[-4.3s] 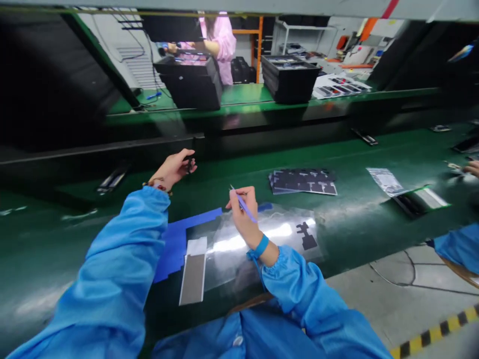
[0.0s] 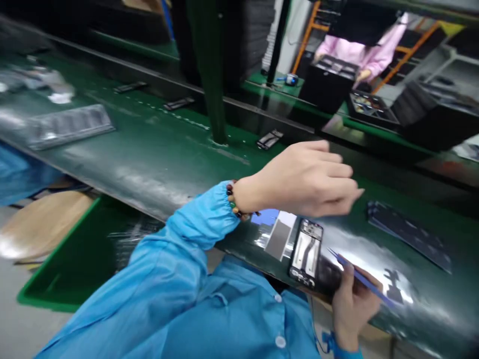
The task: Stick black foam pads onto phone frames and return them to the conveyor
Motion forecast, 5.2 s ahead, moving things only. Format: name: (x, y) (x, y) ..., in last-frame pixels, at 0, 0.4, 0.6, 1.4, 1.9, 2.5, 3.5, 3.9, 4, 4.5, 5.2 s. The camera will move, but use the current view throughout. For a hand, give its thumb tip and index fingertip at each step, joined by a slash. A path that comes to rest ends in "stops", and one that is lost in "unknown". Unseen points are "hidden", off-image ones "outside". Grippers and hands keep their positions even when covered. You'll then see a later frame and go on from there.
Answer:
blue tweezers: (364, 279) (353, 215) (345, 212) (303, 236) (291, 230) (348, 245) (349, 249) (351, 251) (348, 249) (347, 248) (365, 253)
right hand: (352, 268)/(358, 272) (341, 211)/(345, 215) (336, 205)/(341, 211) (290, 230)/(299, 237) (282, 225)/(290, 232) (333, 236)/(345, 246) (335, 240)/(347, 250) (337, 242)/(350, 253) (336, 242)/(348, 252) (334, 240)/(346, 250) (352, 243)/(363, 256)

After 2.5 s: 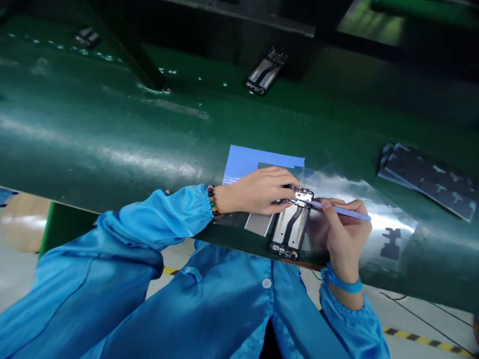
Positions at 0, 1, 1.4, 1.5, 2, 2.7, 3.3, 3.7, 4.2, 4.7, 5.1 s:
blue tweezers: (341, 210) (341, 215) (344, 217) (339, 216) (339, 214) (362, 219) (354, 218) (308, 203) (297, 200) (343, 239) (322, 263)
left hand: (288, 203)/(294, 200) (291, 204)/(291, 201) (291, 204)/(292, 201) (291, 204)/(292, 202) (291, 203)/(294, 200) (292, 205)/(292, 202) (291, 201)/(293, 198) (262, 195)/(265, 193) (260, 198)/(261, 200) (267, 214)/(264, 215) (273, 248)/(269, 253)
right hand: (323, 202)/(337, 211) (324, 207)/(339, 215) (327, 209)/(342, 218) (325, 209)/(340, 217) (323, 206)/(338, 214) (345, 209)/(359, 220) (341, 209)/(355, 219) (296, 198)/(311, 206) (284, 194)/(298, 202) (325, 229)/(343, 242) (305, 251)/(322, 264)

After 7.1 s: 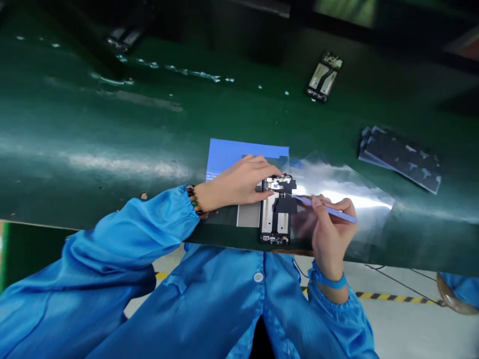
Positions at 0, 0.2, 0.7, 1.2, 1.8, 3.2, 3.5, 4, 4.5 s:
blue tweezers: (326, 208) (322, 209) (321, 208) (320, 210) (356, 196) (388, 143) (388, 145) (447, 186) (354, 223)
black phone frame: (276, 210) (276, 210) (276, 210) (276, 210) (285, 206) (304, 65) stops
black phone frame: (324, 77) (324, 77) (324, 77) (324, 77) (324, 77) (364, 76) (379, 60) (271, 162) (281, 214)
black foam pad: (286, 197) (281, 197) (281, 196) (281, 198) (286, 191) (339, 71) stops
clear sheet of black foam pads: (403, 158) (403, 158) (403, 158) (403, 158) (403, 158) (405, 154) (402, 156) (400, 189) (359, 215)
left hand: (270, 191)/(279, 178) (273, 191)/(281, 178) (274, 192)/(282, 177) (273, 192)/(281, 180) (273, 250)/(291, 224) (366, 102)/(352, 81) (415, 45)/(368, 70) (279, 140)/(267, 125) (278, 178)/(281, 168)
right hand: (315, 201)/(330, 213) (310, 199)/(325, 211) (308, 199)/(324, 211) (307, 199)/(322, 212) (351, 188)/(347, 187) (372, 146)/(378, 141) (372, 145)/(378, 141) (402, 181)/(415, 169) (353, 219)/(348, 201)

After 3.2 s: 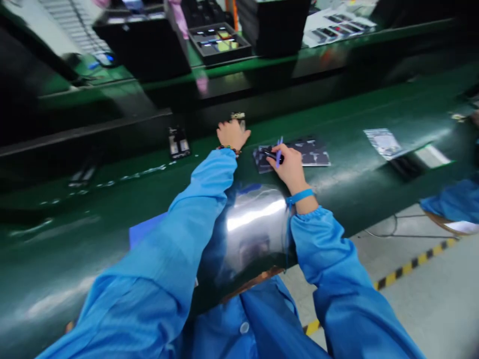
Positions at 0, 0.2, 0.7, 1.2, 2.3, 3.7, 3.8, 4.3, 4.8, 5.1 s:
blue tweezers: (279, 152) (280, 153) (286, 179) (256, 238) (165, 270) (273, 214) (274, 218) (283, 220) (250, 227) (239, 229)
black phone frame: (238, 122) (222, 121) (157, 231) (196, 265) (197, 257) stops
clear sheet of black foam pads: (293, 154) (293, 155) (278, 190) (274, 224) stops
black foam pad: hidden hidden hidden (251, 231) (251, 231) (251, 231) (251, 231) (253, 229) (222, 237) (212, 239)
left hand: (254, 132)/(238, 125) (233, 107)/(230, 122) (165, 208)/(165, 197) (196, 229)/(198, 218) (165, 251)/(179, 253) (202, 243)/(205, 241) (204, 243)/(207, 243) (251, 275)/(247, 246) (204, 239)/(204, 226) (204, 238)/(206, 226)
right hand: (271, 159)/(273, 154) (271, 158)/(273, 153) (264, 189)/(271, 175) (253, 235)/(246, 221) (151, 276)/(165, 272) (259, 211)/(273, 213) (264, 214)/(276, 216) (268, 219)/(284, 217) (237, 226)/(256, 227) (226, 228)/(243, 229)

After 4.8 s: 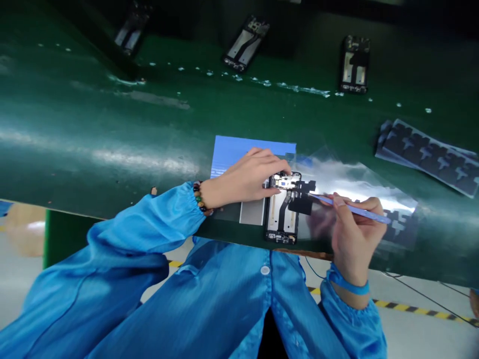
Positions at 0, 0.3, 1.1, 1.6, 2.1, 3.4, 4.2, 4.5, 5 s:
blue tweezers: (352, 208) (337, 203) (340, 201) (317, 207) (282, 200) (322, 214) (315, 243) stops
black foam pad: (302, 197) (290, 193) stops
left hand: (280, 187)/(287, 176) (279, 187)/(288, 177) (277, 189)/(294, 184) (258, 212)/(261, 200) (250, 220)/(250, 204) (247, 217)/(250, 206) (272, 244)/(273, 244) stops
right hand: (336, 199)/(354, 210) (321, 193)/(338, 205) (325, 189)/(341, 201) (300, 202)/(315, 206) (266, 195)/(279, 202) (302, 208)/(319, 217) (298, 238)/(310, 244) stops

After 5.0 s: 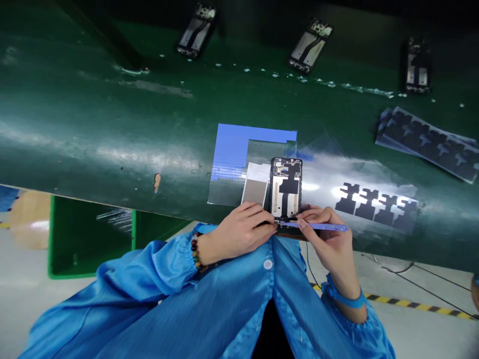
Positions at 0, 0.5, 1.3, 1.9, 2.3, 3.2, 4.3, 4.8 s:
blue tweezers: (316, 226) (384, 211) (382, 212) (381, 204) (380, 206) (267, 192) (326, 175) (347, 176)
black phone frame: (286, 192) (284, 202) (290, 24) (299, 30) stops
black phone frame: (310, 45) (310, 45) (310, 45) (347, 37) (326, 87) (280, 198) stops
black foam pad: (290, 179) (287, 188) (295, 17) (304, 23) stops
left hand: (275, 230)/(273, 230) (270, 241)/(277, 238) (259, 57)/(262, 47) (338, 71)/(331, 44) unknown
right hand: (301, 222)/(312, 228) (372, 196)/(383, 209) (371, 197)/(375, 207) (368, 193)/(370, 200) (367, 194)/(375, 203) (252, 187)/(265, 194) (310, 169)/(327, 176) (328, 171)/(345, 178)

